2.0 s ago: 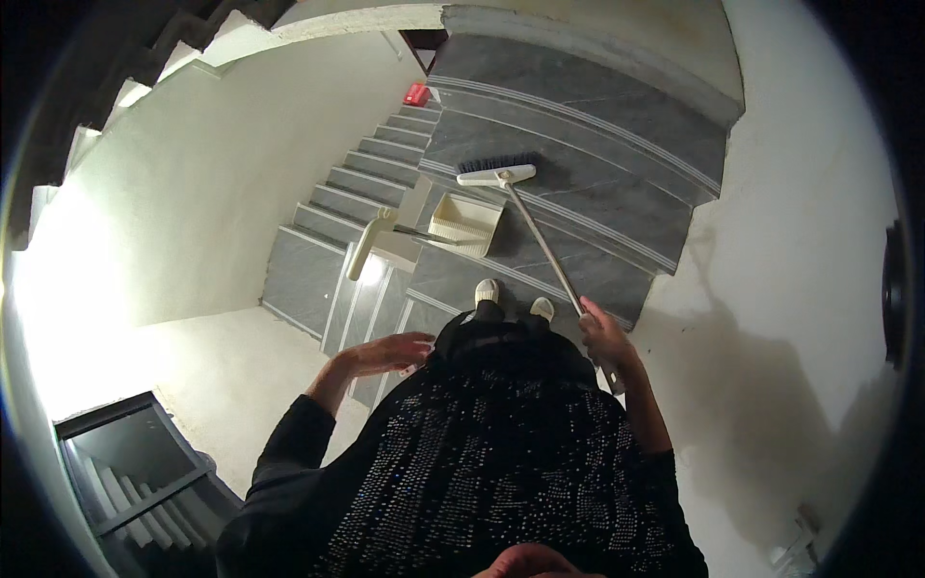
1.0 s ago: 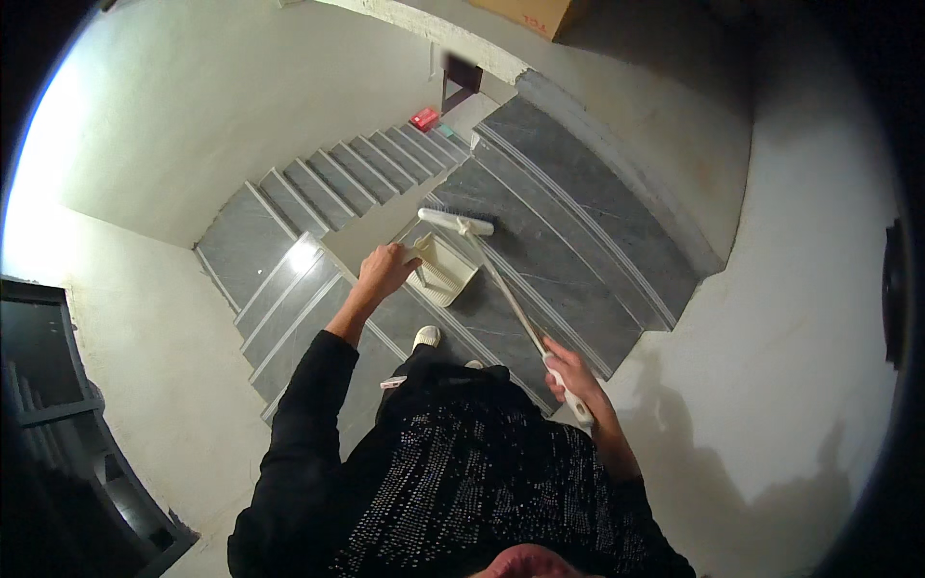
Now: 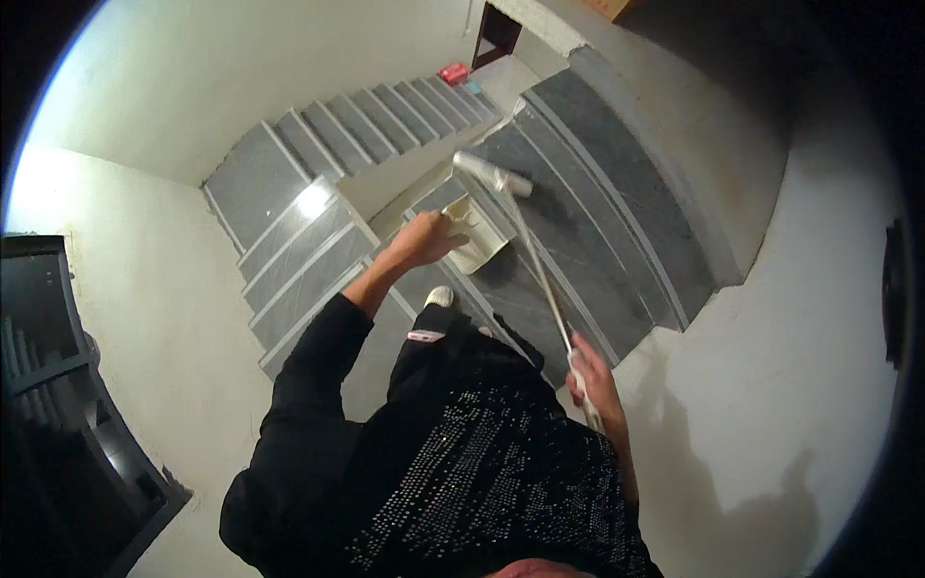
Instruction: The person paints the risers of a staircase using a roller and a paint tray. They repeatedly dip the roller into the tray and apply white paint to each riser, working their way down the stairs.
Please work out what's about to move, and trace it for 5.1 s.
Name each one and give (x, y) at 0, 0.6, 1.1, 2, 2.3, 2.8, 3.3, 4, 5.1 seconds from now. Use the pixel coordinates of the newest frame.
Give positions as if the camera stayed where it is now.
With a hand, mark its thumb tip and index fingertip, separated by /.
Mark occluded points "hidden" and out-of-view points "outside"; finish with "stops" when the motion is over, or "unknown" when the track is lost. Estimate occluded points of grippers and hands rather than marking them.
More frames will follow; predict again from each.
white broom with metal handle: (541, 267) (546, 303) (571, 287) (585, 323) (568, 360) (599, 351) (590, 379) (579, 389) (617, 397)
cream long-handled dustpan: (471, 234) (486, 244) (504, 269) (517, 287) (523, 290) (541, 313) (539, 312) (536, 306) (585, 366)
left hand: (466, 240)/(445, 235) (490, 262)/(472, 254) (507, 298)/(492, 290) (515, 323)/(497, 313) (526, 324)/(509, 317) (536, 343)/(518, 339) (539, 346)/(529, 339) (545, 356)/(526, 362) (590, 399)/(575, 403)
right hand: (575, 360)/(574, 336) (575, 390)/(573, 371) (573, 356)/(577, 340) (573, 392)/(579, 374) (571, 446)/(573, 428) (579, 415)/(581, 400) (579, 462)/(578, 446) (567, 470)/(567, 456) (591, 446)/(594, 435)

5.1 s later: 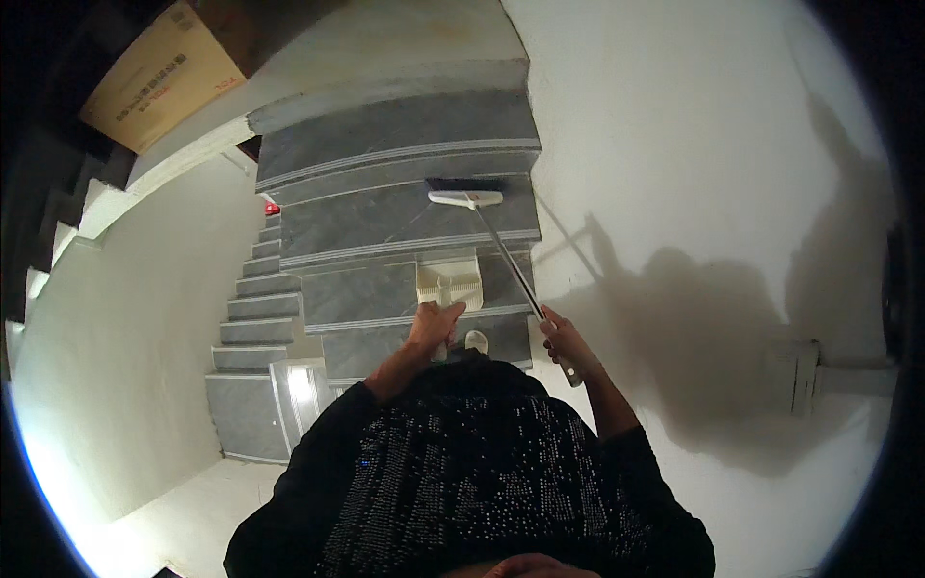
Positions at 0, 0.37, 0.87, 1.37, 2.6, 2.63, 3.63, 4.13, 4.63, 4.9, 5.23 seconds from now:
white broom with metal handle: (513, 266) (516, 308) (538, 261) (523, 310) (516, 284) (515, 273) (523, 291) (513, 275) (518, 291) (509, 276) (508, 330)
cream long-handled dustpan: (448, 283) (453, 286) (453, 285) (452, 287) (475, 282) (475, 279) (473, 284) (468, 286) (462, 288) (439, 291) (434, 295)
left hand: (463, 304)/(453, 322) (483, 311)/(471, 327) (509, 308)/(498, 323) (517, 311)/(502, 325) (545, 313)/(534, 325) (545, 313)/(534, 326) (539, 312)/(527, 328) (536, 311)/(525, 330) (528, 315)/(516, 332) (512, 318)/(502, 334) (495, 314)/(482, 326)
right hand: (542, 323)/(544, 310) (559, 375)/(558, 365) (569, 322)/(571, 309) (559, 384)/(560, 368) (575, 403)/(577, 385) (575, 391)/(576, 374) (568, 397)/(570, 382) (557, 376)/(559, 364) (565, 380)/(567, 363) (544, 358)/(546, 340) (566, 400)/(565, 383)

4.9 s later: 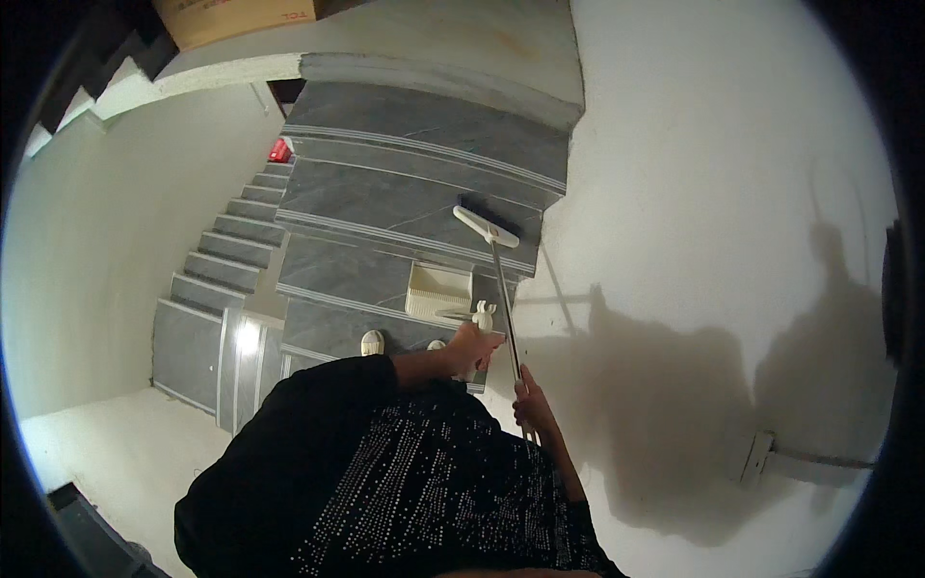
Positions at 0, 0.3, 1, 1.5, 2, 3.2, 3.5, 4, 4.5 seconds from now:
white broom with metal handle: (506, 301) (491, 350) (467, 287) (442, 272) (420, 285) (358, 244) (355, 275) (319, 226) (325, 254)
cream long-handled dustpan: (442, 295) (436, 296) (377, 285) (359, 286) (326, 280) (267, 276) (268, 280) (262, 277) (261, 278)
left hand: (503, 340)/(489, 353) (489, 333)/(473, 340) (419, 317)/(408, 326) (371, 300)/(363, 309) (335, 295)/(325, 306) (250, 267)/(245, 274) (245, 264)/(239, 266) (235, 256)/(230, 257) (234, 257)/(229, 258)
right hand: (517, 386)/(522, 370) (529, 430)/(530, 414) (506, 368)/(506, 351) (502, 355)/(500, 338) (489, 349)/(484, 329) (388, 291)/(391, 272) (410, 313)/(409, 292) (345, 257)/(348, 243) (390, 284)/(388, 267)

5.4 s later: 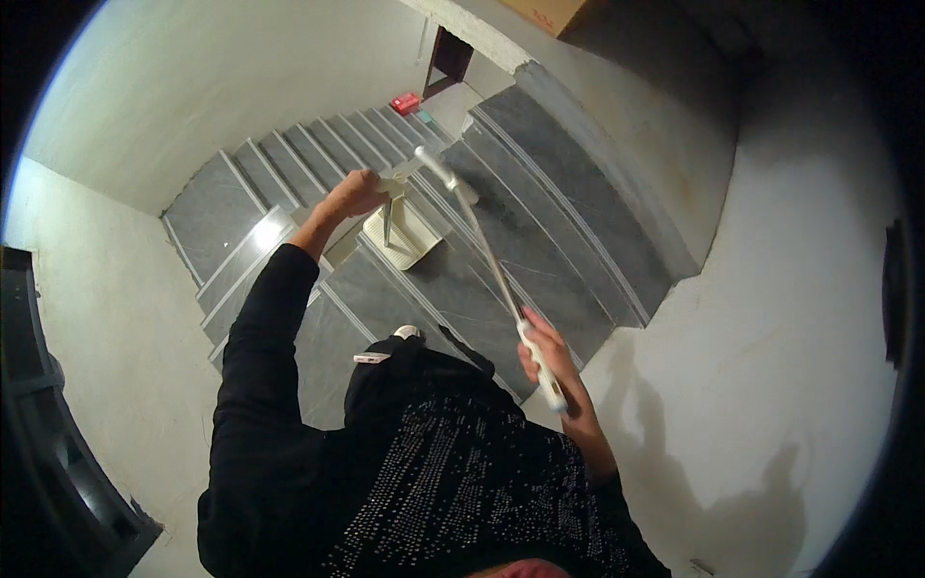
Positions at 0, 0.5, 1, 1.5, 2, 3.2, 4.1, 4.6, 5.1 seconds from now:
white broom with metal handle: (493, 260) (477, 270) (500, 254) (501, 289) (479, 249) (494, 296) (505, 302) (479, 216) (499, 310)
cream long-handled dustpan: (397, 230) (402, 230) (403, 232) (401, 236) (403, 235) (407, 240) (410, 244) (403, 240) (408, 247)
left hand: (389, 197)/(379, 189) (394, 199)/(382, 192) (391, 200)/(379, 194) (392, 209)/(381, 198) (391, 204)/(380, 194) (398, 208)/(385, 203) (399, 218)/(389, 209) (398, 216)/(386, 205) (399, 229)/(387, 219)
right hand: (528, 332)/(527, 308) (497, 330)/(502, 302) (502, 296)/(510, 275) (524, 331)/(524, 307) (479, 284)/(477, 276) (521, 341)/(518, 320) (535, 348)/(528, 329) (467, 237)/(465, 241) (532, 359)/(528, 337)

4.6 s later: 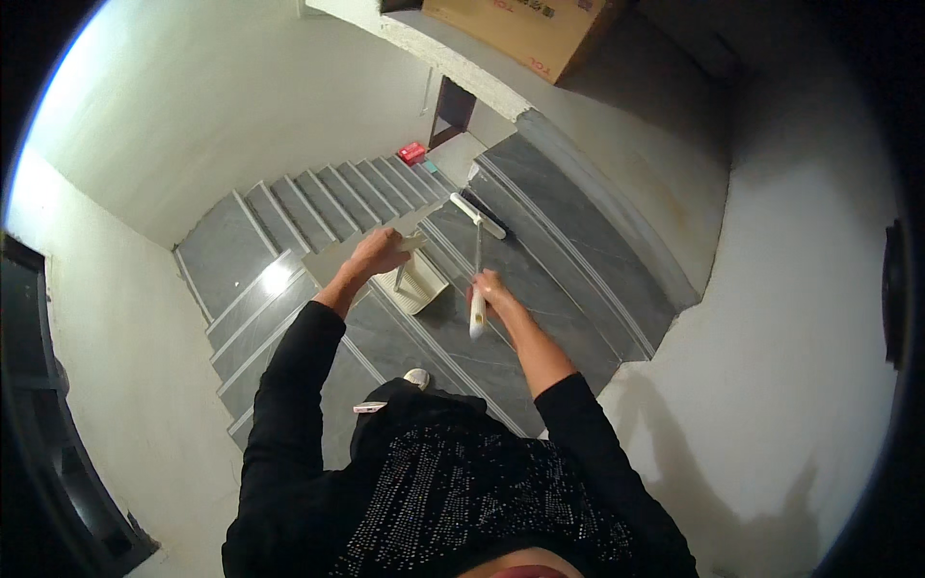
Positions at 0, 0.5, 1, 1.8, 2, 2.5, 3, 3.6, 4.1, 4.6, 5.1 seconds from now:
white broom with metal handle: (478, 257) (502, 343) (522, 330) (544, 358) (540, 379) (569, 377) (558, 417) (577, 406) (588, 421) (571, 437) (605, 425)
cream long-handled dustpan: (409, 282) (414, 288) (449, 312) (459, 316) (471, 318) (504, 345) (518, 357) (545, 377) (561, 391) (566, 403) (581, 417)
left hand: (403, 259)/(391, 250) (405, 271)/(393, 262) (436, 299)/(425, 292) (463, 337)/(449, 335) (473, 343)/(454, 346) (491, 367)/(476, 365) (505, 381)/(492, 381) (535, 406)/(522, 409) (559, 427)/(547, 428) (566, 447)/(556, 447) (579, 460)/(567, 460)
right hand: (468, 278)/(466, 281) (536, 387)/(531, 368) (525, 369)/(530, 354) (542, 403)/(546, 389) (540, 428)/(542, 415) (566, 442)/(570, 427) (559, 496)/(560, 479) (559, 474)/(563, 461) (574, 503)/(577, 488) (558, 512)/(558, 503) (585, 491)/(589, 482)

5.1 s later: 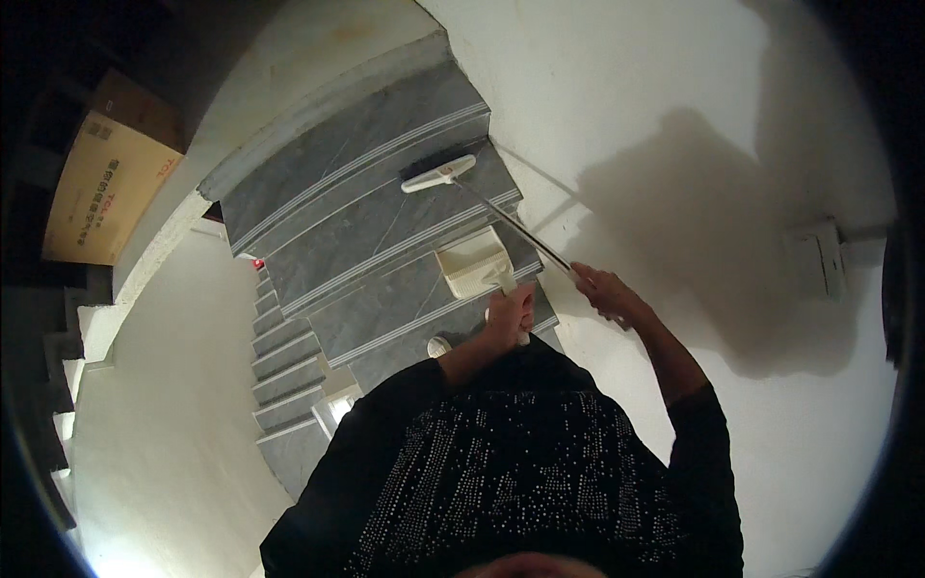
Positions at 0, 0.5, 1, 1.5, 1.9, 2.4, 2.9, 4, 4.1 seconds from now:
white broom with metal handle: (513, 225) (557, 275) (535, 219) (568, 282) (536, 226) (572, 291) (563, 286) (542, 243) (537, 238)
cream long-handled dustpan: (478, 264) (487, 259) (495, 250) stops
left hand: (531, 285)/(523, 300) (546, 265)/(538, 282) (556, 260)/(551, 277) stops
right hand: (580, 286)/(577, 268) (629, 326)/(623, 314) (597, 277)/(591, 259) (634, 340)/(629, 327) (597, 284)/(594, 269) (631, 350)/(627, 340) (614, 352)/(611, 340) (605, 315)/(602, 304) (596, 304)/(594, 294)

